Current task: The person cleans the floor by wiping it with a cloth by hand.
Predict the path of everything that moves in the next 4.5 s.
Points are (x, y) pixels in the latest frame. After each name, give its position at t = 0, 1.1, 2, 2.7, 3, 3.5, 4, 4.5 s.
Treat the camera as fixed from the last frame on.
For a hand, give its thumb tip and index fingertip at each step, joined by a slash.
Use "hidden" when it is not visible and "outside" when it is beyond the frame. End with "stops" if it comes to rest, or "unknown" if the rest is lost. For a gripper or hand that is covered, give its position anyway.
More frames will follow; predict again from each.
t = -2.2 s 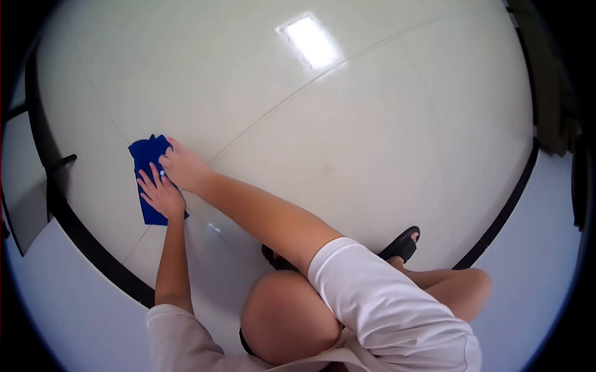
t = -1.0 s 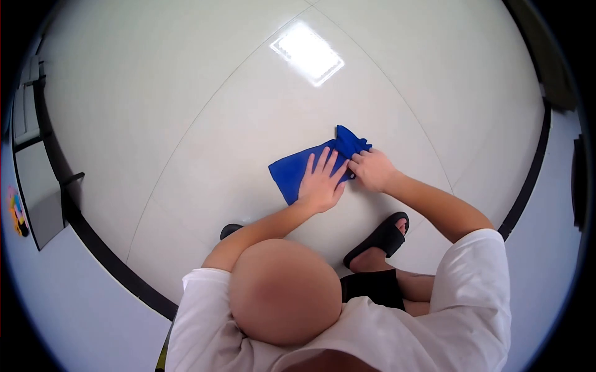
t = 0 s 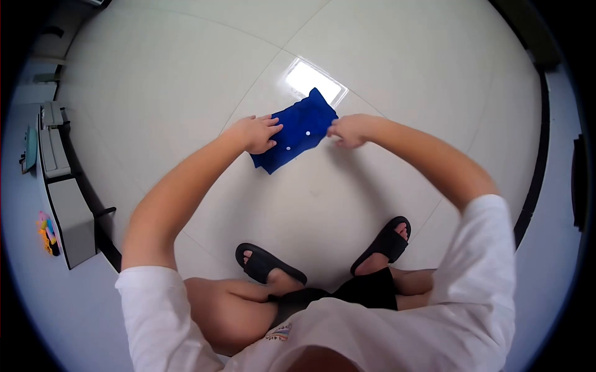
blue cleaning cloth: (294, 131) (301, 121) (412, 162) (438, 135) (436, 208) (438, 155) (367, 140) (293, 145)
left hand: (274, 143)/(280, 124) (292, 126)/(271, 117) (407, 165)/(409, 144) (431, 141)/(429, 120) (434, 211)/(445, 194) (433, 157)/(440, 138) (354, 145)/(356, 122) (285, 167)/(271, 147)
right hand: (336, 146)/(331, 136) (321, 131)/(317, 112) (412, 171)/(426, 162) (441, 139)/(454, 129) (434, 218)/(452, 215) (441, 157)/(456, 152) (365, 154)/(378, 131) (296, 156)/(290, 129)

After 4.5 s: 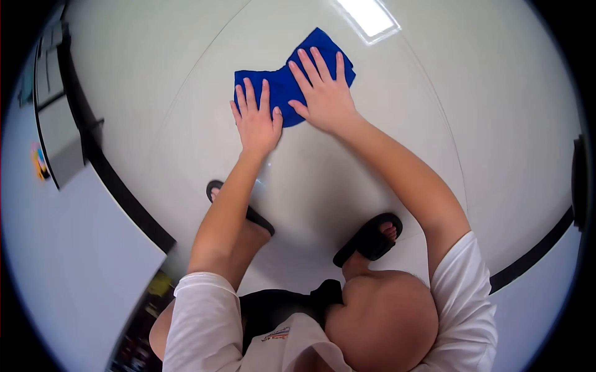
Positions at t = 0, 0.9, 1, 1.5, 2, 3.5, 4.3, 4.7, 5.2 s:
blue cleaning cloth: (292, 85) (298, 116) (299, 117) (302, 116) (302, 124) (330, 140) (348, 187) (286, 119) (232, 168)
left hand: (277, 108)/(264, 80) (305, 144)/(281, 126) (305, 145)/(278, 127) (307, 138)/(291, 138) (304, 158)/(298, 136) (329, 174)/(332, 154) (322, 197)/(341, 188) (255, 140)/(268, 117) (233, 193)/(230, 179)
right hand: (292, 102)/(293, 64) (307, 124)/(282, 95) (308, 124)/(282, 94) (353, 137)/(331, 101) (452, 170)/(442, 136) (367, 136)/(345, 114) (374, 191)/(370, 174) (312, 122)/(301, 103) (248, 171)/(236, 164)

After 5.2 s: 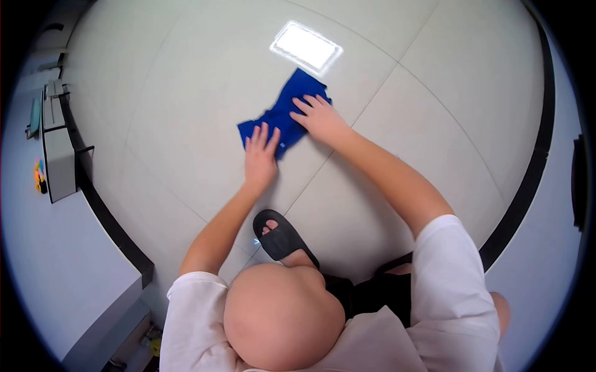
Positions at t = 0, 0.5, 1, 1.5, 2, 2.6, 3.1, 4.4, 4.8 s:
blue cleaning cloth: (286, 116) (335, 159) (256, 121) (321, 102) (430, 92) (418, 135) (407, 161) (445, 131) (477, 139)
left hand: (268, 152)/(277, 129) (337, 192)/(333, 167) (252, 147)/(239, 126) (327, 142)/(317, 115) (429, 100)/(417, 77) (411, 140)/(422, 121) (400, 161)/(413, 141) (431, 141)/(439, 122) (471, 142)/(479, 128)
right hand: (304, 122)/(293, 113) (355, 174)/(342, 151) (266, 136)/(262, 117) (325, 106)/(327, 86) (448, 102)/(450, 90) (420, 155)/(425, 148) (426, 172)/(428, 158) (445, 145)/(461, 131) (479, 154)/(490, 145)

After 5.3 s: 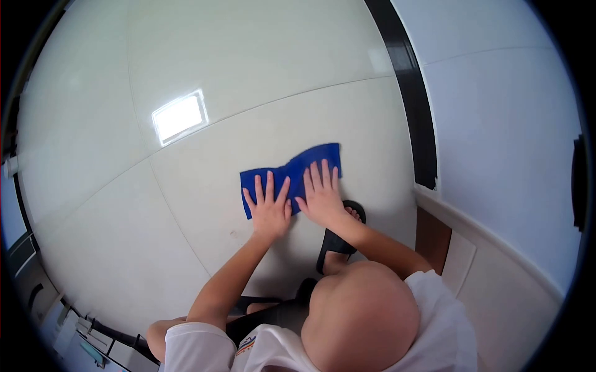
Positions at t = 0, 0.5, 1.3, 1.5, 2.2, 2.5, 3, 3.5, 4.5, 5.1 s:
blue cleaning cloth: (291, 182) (316, 83) (323, 122) (324, 100) (351, 154) (264, 111) (219, 190) (222, 191) (230, 218) (265, 267)
left hand: (289, 202)/(287, 178) (320, 97)/(311, 74) (319, 151)/(315, 125) (326, 122)/(318, 97) (336, 167)/(350, 147) (254, 130)/(253, 104) (218, 215)/(215, 193) (217, 214)/(212, 192) (227, 234)/(220, 216) (258, 278)/(256, 263)
right hand: (299, 197)/(307, 169) (320, 89)/(338, 60) (326, 143)/(337, 108) (333, 113)/(342, 79) (343, 164)/(373, 148) (261, 127)/(278, 90) (232, 216)/(224, 186) (300, 232)/(292, 207) (242, 229)/(238, 208) (275, 274)/(271, 258)

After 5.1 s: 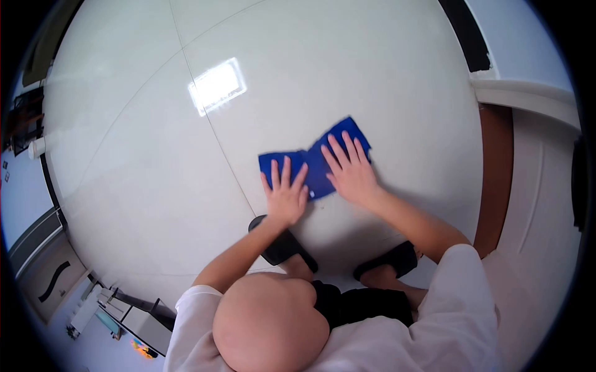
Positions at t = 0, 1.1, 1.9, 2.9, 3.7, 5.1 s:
blue cleaning cloth: (316, 166) (379, 172) (391, 140) (471, 147) (495, 165) (472, 122)
left hand: (305, 188)/(304, 164) (354, 194)/(370, 169) (378, 153)/(375, 126) (463, 156)/(474, 141) (486, 182)/(495, 164) (461, 141)/(465, 119)
right hand: (329, 178)/(324, 147) (405, 184)/(399, 161) (390, 158)/(403, 131) (467, 158)/(480, 146) (496, 171)/(508, 163) (471, 122)/(479, 108)

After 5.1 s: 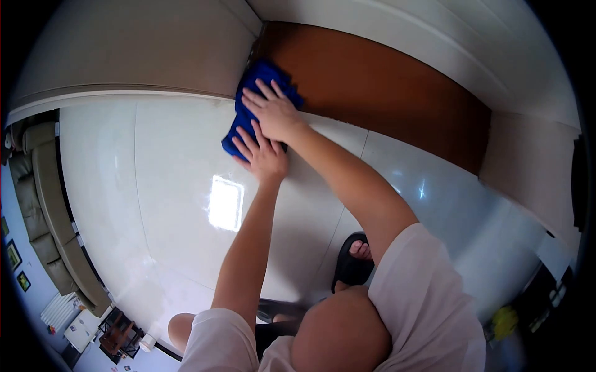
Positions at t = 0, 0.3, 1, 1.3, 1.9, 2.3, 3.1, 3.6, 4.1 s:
blue cleaning cloth: (259, 112) (263, 213) (232, 148) (315, 137) (431, 105) (442, 143) (454, 138) (434, 167) (311, 94)
left hand: (273, 138)/(253, 121) (290, 228)/(264, 221) (263, 154)/(229, 151) (318, 163)/(304, 140) (427, 117)/(428, 103) (432, 153)/(442, 138) (435, 153)/(451, 138) (416, 176)/(424, 159) (298, 130)/(292, 104)
right hand: (254, 117)/(244, 97) (258, 224)/(245, 213) (227, 147)/(216, 131) (314, 145)/(319, 115) (440, 106)/(453, 89) (443, 159)/(461, 145) (460, 143)/(475, 131) (434, 171)/(454, 160) (301, 100)/(308, 68)

